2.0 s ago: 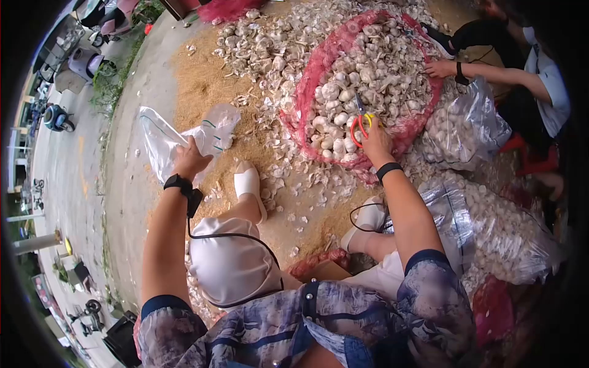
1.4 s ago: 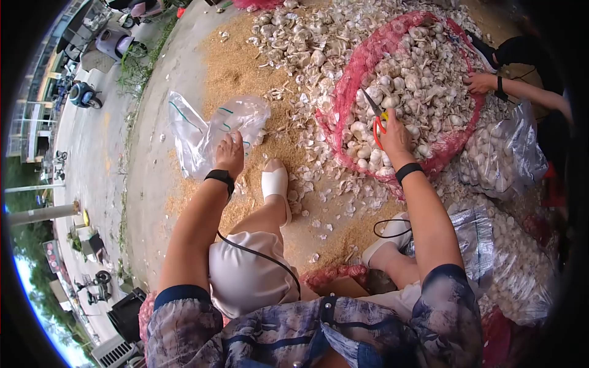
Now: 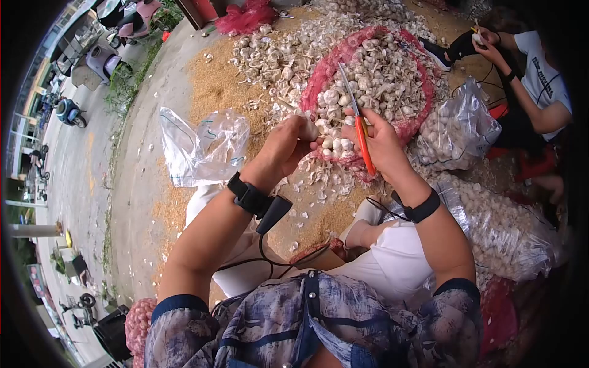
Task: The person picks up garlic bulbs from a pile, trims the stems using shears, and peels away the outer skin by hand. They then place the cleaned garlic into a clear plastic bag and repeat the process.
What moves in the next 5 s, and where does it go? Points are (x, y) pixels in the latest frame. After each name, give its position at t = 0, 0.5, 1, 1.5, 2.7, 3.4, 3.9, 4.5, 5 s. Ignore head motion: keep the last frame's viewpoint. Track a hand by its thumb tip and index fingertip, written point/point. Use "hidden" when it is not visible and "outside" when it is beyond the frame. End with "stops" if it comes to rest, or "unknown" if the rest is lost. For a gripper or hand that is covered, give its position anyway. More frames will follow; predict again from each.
shears with orange and yellow handles: (357, 117) (353, 113) (393, 108) (349, 123) (353, 117) (343, 119) (352, 114) (345, 125) (363, 121)
garlic bulb: (307, 129) (325, 120) (299, 97) (284, 93) (314, 128) (327, 136) (336, 128) stops
left hand: (301, 116)/(311, 124) (333, 133)/(324, 109) (315, 100)/(313, 82) (291, 94)/(291, 84) (312, 120)/(317, 115) (312, 115)/(321, 110) (326, 123)/(330, 122) (320, 124)/(317, 124) (339, 127)/(342, 125)
right hand: (344, 129)/(347, 112) (331, 124)/(344, 104) (373, 110)/(380, 102) (335, 143)/(349, 116) (338, 132)/(343, 116) (328, 145)/(333, 121) (334, 139)/(340, 110) (332, 147)/(339, 116) (347, 122)/(348, 124)

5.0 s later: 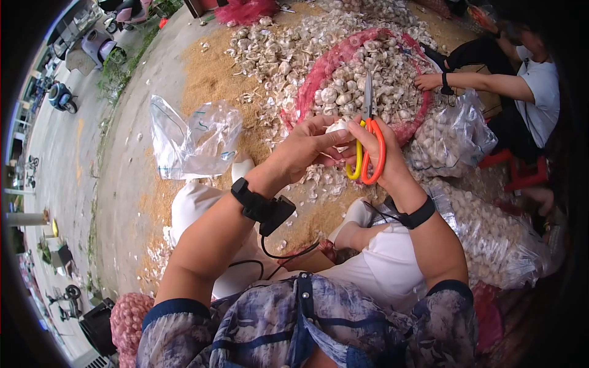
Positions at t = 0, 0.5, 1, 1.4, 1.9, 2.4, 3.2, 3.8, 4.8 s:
shears with orange and yellow handles: (369, 124) (378, 118) (355, 117) (333, 137) (353, 130) (363, 138) (353, 125) (376, 120) (391, 128)
garlic bulb: hidden hidden hidden hidden (342, 148) (328, 140) hidden hidden hidden
garlic bulb: hidden hidden hidden hidden hidden hidden hidden (357, 128) (343, 145)
left hand: (343, 129)/(345, 126) (235, 127)/(243, 133) (340, 156)/(334, 149) (346, 178)/(342, 170) (345, 158)/(335, 129) (321, 126)/(338, 135) (345, 183)/(349, 184) (344, 157)/(333, 141) (350, 146)/(349, 149)
right hand: (352, 124)/(352, 126) (363, 123)/(364, 118) (352, 129)/(359, 114) (335, 143)/(338, 133) (344, 132)/(345, 143) (353, 150)/(364, 130) (350, 131)/(356, 123) (366, 128)/(363, 125) (367, 138)/(378, 123)

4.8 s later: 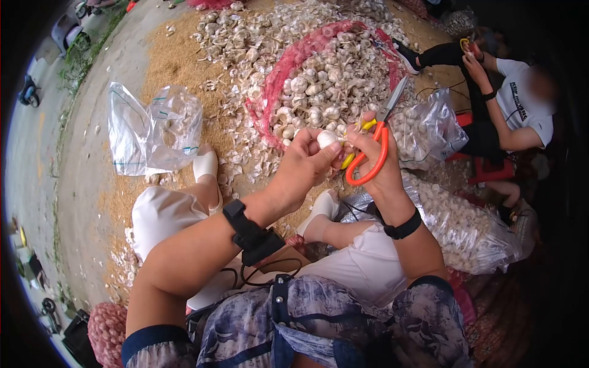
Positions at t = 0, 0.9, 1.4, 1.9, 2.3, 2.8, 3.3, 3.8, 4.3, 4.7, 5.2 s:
shears with orange and yellow handles: (380, 125) (346, 147) (344, 148) (350, 142) (354, 136) (350, 110) (331, 108) (347, 105) (359, 133) (362, 127) (372, 127)
garlic bulb: hidden (293, 144) (299, 148) (278, 152) hidden hidden hidden hidden hidden hidden hidden
garlic bulb: (328, 141) (292, 110) (300, 117) (273, 127) hidden hidden hidden hidden hidden hidden hidden
garlic bulb: hidden hidden hidden hidden hidden hidden hidden (330, 112) (321, 144) (324, 153) (321, 140)
left hand: (336, 143)/(333, 145) (270, 93)/(305, 120) (283, 100)/(311, 129) (268, 122)/(284, 125) (194, 107)/(198, 118) (323, 150)/(315, 141) (318, 157)/(313, 149) (314, 123)/(315, 127) (321, 128)/(325, 129) (347, 168)/(329, 151) (337, 157)/(325, 132)
right hand: (355, 135)/(365, 119) (333, 170)/(340, 143) (329, 167)/(336, 141) (336, 154)/(340, 141) (340, 149)/(344, 138) (348, 116)/(354, 106) (330, 114)/(335, 104) (329, 120)/(339, 100) (336, 147)/(348, 125) (344, 139)/(351, 123) (357, 139)/(359, 123)

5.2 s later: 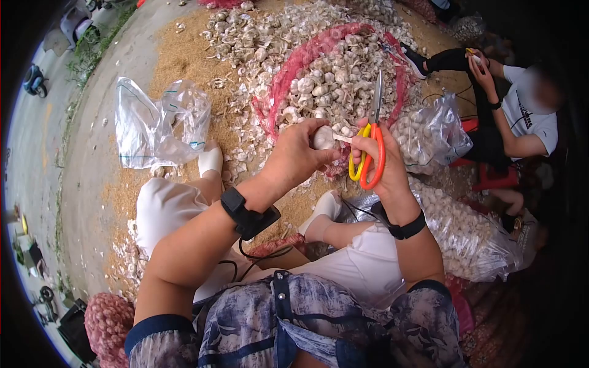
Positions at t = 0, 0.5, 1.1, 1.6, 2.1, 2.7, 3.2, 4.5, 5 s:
shears with orange and yellow handles: (374, 127) (380, 127) (382, 129) (379, 129) (369, 131) (371, 131) (374, 129) (341, 131) (300, 124)
garlic bulb: (323, 138) (339, 140) (345, 127) (342, 125) (336, 126) (330, 127) (301, 115) (283, 124) (299, 142)
left hand: (338, 155)/(328, 131) (323, 147)/(329, 144) (331, 130)/(330, 125) (331, 128)/(329, 126) (325, 116)/(323, 122) (334, 136)/(339, 119) (290, 101)/(312, 112) (281, 101)/(286, 106) (298, 118)/(305, 126)
right hand: (358, 138)/(361, 123) (371, 133)/(368, 119) (377, 132)/(373, 119) (375, 133)/(371, 120) (364, 141)/(358, 124) (362, 140)/(357, 124) (357, 137)/(363, 120) (337, 137)/(345, 124) (299, 125)/(301, 118)

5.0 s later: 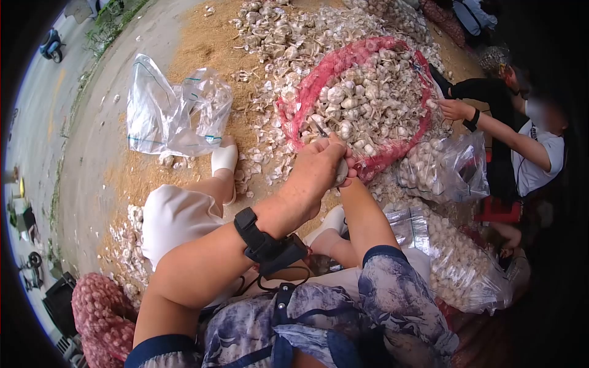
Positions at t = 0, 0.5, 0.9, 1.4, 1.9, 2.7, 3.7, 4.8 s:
shears with orange and yellow handles: (325, 135) (330, 139) (345, 138) (383, 160) (413, 168) (404, 170) (413, 174) (405, 171)
garlic bulb: (340, 170) (343, 181) (335, 168) (335, 190) (343, 186) (335, 183) (338, 201) (339, 200)
garlic bulb: hidden hidden hidden (362, 165) (358, 158) (371, 171) (381, 173) (368, 176)
left hand: (342, 143)/(348, 153) (349, 155)/(353, 165) (344, 138)/(347, 148) (368, 180)/(362, 155) (365, 150)/(370, 155) (357, 141)/(355, 150) (380, 182)/(384, 161) (364, 146)/(366, 176)
right hand: (324, 137)/(327, 129) (328, 141)/(332, 133) (336, 135)/(340, 128) (372, 183)/(370, 157) (392, 178)/(400, 158) (392, 183)/(386, 170) (397, 180)/(400, 166) (386, 181)/(402, 156)

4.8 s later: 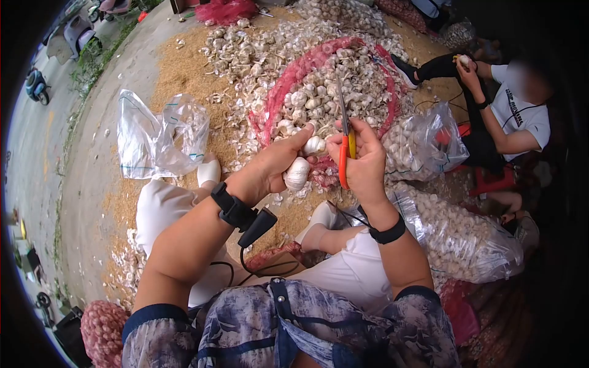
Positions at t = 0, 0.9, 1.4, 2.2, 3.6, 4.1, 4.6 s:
shears with orange and yellow handles: (346, 133) (341, 148) (337, 149) (342, 147) (394, 133) (390, 128) (369, 117)
garlic bulb: (296, 174) (281, 157) (284, 161) (251, 149) hidden hidden hidden
garlic bulb: (315, 146) (289, 116) (298, 121) hidden hidden hidden hidden
garlic bulb: hidden hidden hidden hidden hidden (297, 126) (333, 124)
left hand: (307, 124)/(316, 149) (303, 119)/(300, 120) (309, 126)/(309, 132) (246, 130)/(253, 136) (298, 134)/(287, 123) (302, 139)/(296, 123) (336, 111)/(339, 109)
right hand: (330, 145)/(341, 122) (327, 168)/(336, 146) (322, 168)/(330, 143) (329, 160)/(333, 147) (377, 144)/(382, 128) (376, 134)/(381, 122) (348, 124)/(353, 111)

